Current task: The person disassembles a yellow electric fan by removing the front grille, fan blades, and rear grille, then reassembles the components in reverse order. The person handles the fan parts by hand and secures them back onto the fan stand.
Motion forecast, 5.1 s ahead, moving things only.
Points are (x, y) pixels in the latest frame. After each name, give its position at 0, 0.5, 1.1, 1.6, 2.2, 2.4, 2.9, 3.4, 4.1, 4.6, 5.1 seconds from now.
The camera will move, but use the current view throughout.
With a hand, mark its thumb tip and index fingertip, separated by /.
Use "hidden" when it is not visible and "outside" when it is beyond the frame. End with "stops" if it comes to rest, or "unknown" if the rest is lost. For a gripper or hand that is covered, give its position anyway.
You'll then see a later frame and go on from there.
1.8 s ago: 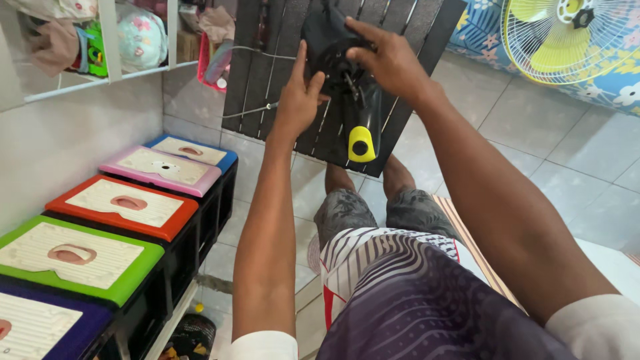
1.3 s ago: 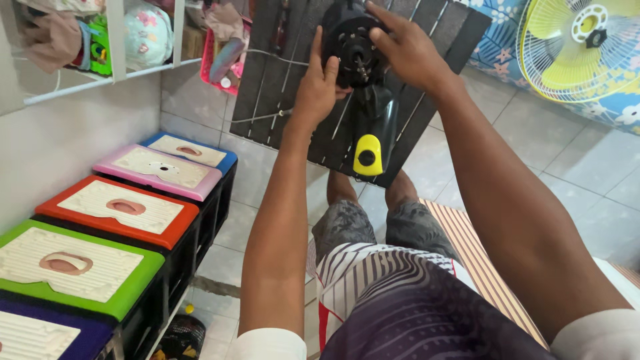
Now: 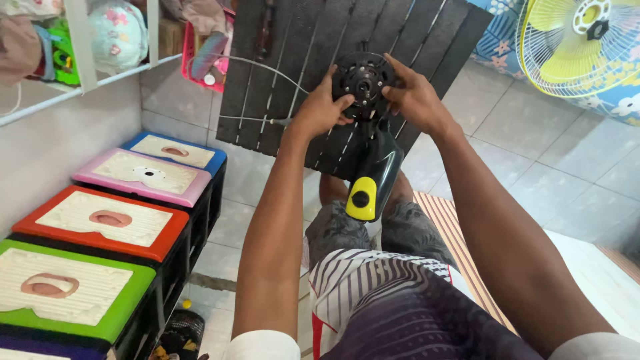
black fan motor and stand with yellow panel: (370, 122) (371, 124) (378, 119) (374, 117) (374, 126) (374, 127) (378, 120) (376, 121) (368, 122) (362, 119) (353, 103)
left hand: (352, 100)/(333, 68) (355, 100)/(337, 67) (363, 96)/(341, 63) (361, 105)/(333, 67) (379, 111)/(344, 63) (380, 108)/(345, 60) (379, 109)/(343, 58) (370, 112)/(326, 60) (370, 121)/(324, 72) (374, 120)/(329, 89) (369, 99)/(315, 65)
right hand: (385, 92)/(387, 54) (386, 90)/(392, 54) (392, 78)/(397, 54) (384, 103)/(401, 56) (371, 100)/(372, 75) (370, 96)/(376, 72) (399, 90)/(400, 65) (389, 95)/(396, 76) (384, 114)/(392, 93) (366, 154)/(379, 113) (355, 137)/(363, 105)

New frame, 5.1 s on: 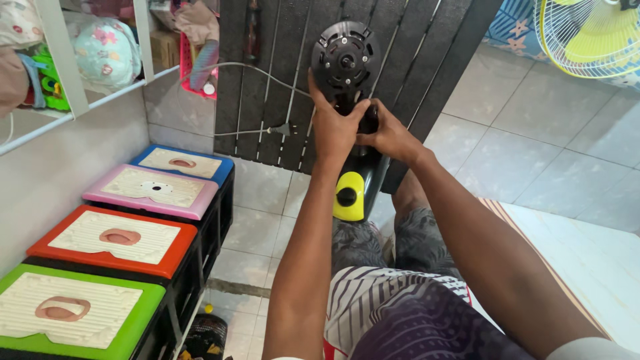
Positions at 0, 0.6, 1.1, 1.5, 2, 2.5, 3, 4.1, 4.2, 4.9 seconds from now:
black fan motor and stand with yellow panel: (350, 105) (345, 107) (336, 108) (335, 109) (361, 109) (370, 113) stops
left hand: (366, 101)/(306, 68) (360, 109)/(298, 75) (350, 113)/(296, 79) (345, 113)/(298, 80) (363, 117)/(321, 73) (375, 117)/(340, 70) (362, 66)/(349, 43) (362, 88)/(347, 46) (362, 92)/(345, 48) (368, 109)/(338, 57)
right hand: (354, 141)/(361, 106) (349, 141)/(365, 97) (359, 124)/(370, 74) (346, 91)/(369, 54) (374, 80)/(380, 60) (393, 82)/(395, 64) (389, 85)/(395, 68) (398, 84)/(406, 56) (398, 85)/(408, 56) (400, 86)/(418, 57)

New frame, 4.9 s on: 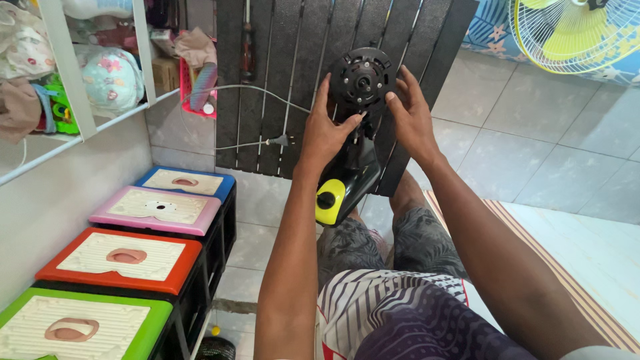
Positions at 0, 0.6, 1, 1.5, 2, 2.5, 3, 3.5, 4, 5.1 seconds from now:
black fan motor and stand with yellow panel: (362, 122) (355, 119) (356, 121) (376, 118) stops
white wire fan grille with yellow rim: (585, 6) (585, 6) (585, 6) (585, 6) (585, 6) (585, 6) outside outside (611, 19) (467, 109)
black plastic locking nut: (597, 3) (597, 3) (597, 3) (597, 3) (597, 3) (597, 3) outside (633, 15) outside (637, 87)
left hand: (361, 119)/(329, 74) (369, 135)/(341, 107) (369, 137)/(349, 113) (359, 127)/(313, 97) (563, 78)/(557, 57) (532, 27)/(513, 14) (504, 26)/(492, 16) (500, 30)/(493, 17) (516, 59)/(506, 45) (346, 110)/(336, 98)
right hand: (390, 96)/(405, 68) (373, 97)/(405, 64) (373, 98)/(402, 67) (400, 118)/(434, 91) (545, 85)/(559, 67) (607, 16)/(622, 8) (577, 4)/outside (624, 22)/outside outside (619, 106)/outside

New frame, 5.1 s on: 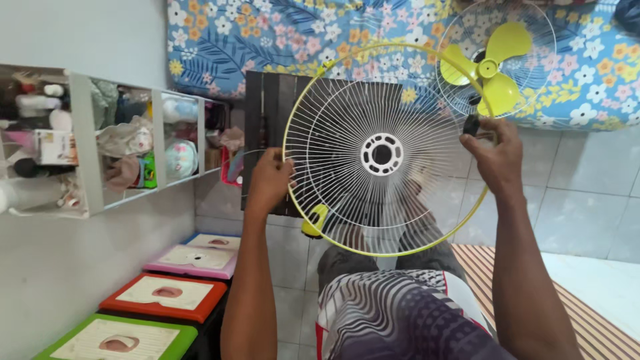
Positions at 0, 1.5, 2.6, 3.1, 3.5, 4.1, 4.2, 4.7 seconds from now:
white wire fan grille with yellow rim: (382, 154) (338, 135) (338, 131) (340, 134) stops
black plastic locking nut: (471, 126) (410, 145) (411, 144) (408, 150) (408, 149) (407, 152) stops
left hand: (292, 159)/(289, 154) (262, 151)/(255, 135) (263, 142)/(257, 126) (266, 143)/(260, 127) (267, 147)/(261, 132) (269, 145)/(265, 129) stops
right hand: (461, 138)/(478, 122) (399, 150)/(414, 143) (401, 150)/(414, 144) (399, 156)/(412, 150) (398, 155)/(411, 148) (396, 158)/(412, 151) (397, 160)/(411, 153) (398, 162)/(412, 158)

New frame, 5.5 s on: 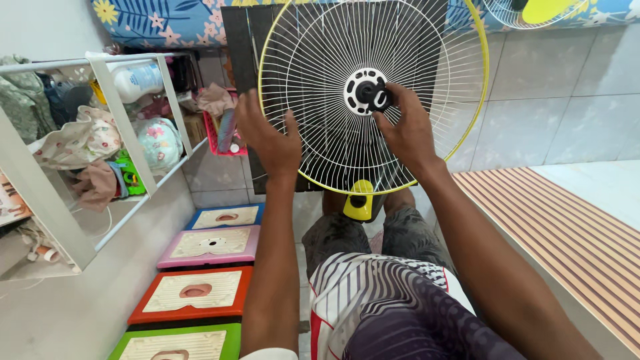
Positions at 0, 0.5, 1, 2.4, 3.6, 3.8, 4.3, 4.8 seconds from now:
black plastic locking nut: (379, 98) (370, 93) (367, 92) stops
left hand: (289, 113)/(256, 94) (363, 114)/(353, 85) (360, 107)/(353, 83) (285, 137)/(256, 112) stops
right hand: (375, 115)/(389, 84) (370, 108)/(376, 79) (365, 108)/(372, 82) (371, 110)/(368, 79) (370, 107)/(362, 79) (368, 109)/(362, 80) (351, 115)/(380, 93) (363, 109)/(375, 83)

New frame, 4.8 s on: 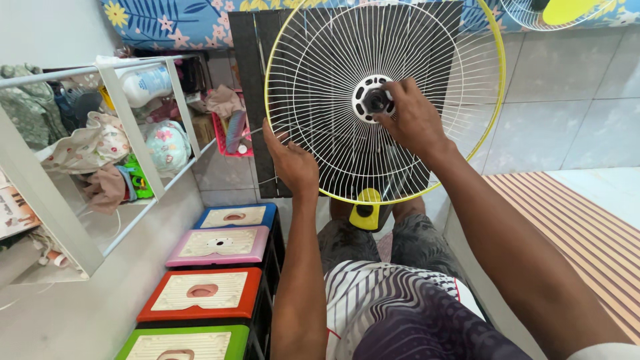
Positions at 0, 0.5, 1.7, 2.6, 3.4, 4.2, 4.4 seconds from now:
right hand: (374, 118)/(386, 91) (404, 117)/(392, 95) (405, 119)/(395, 118) (371, 115)/(385, 90) (361, 108)/(390, 94) (363, 108)/(389, 93) (374, 119)/(390, 79)

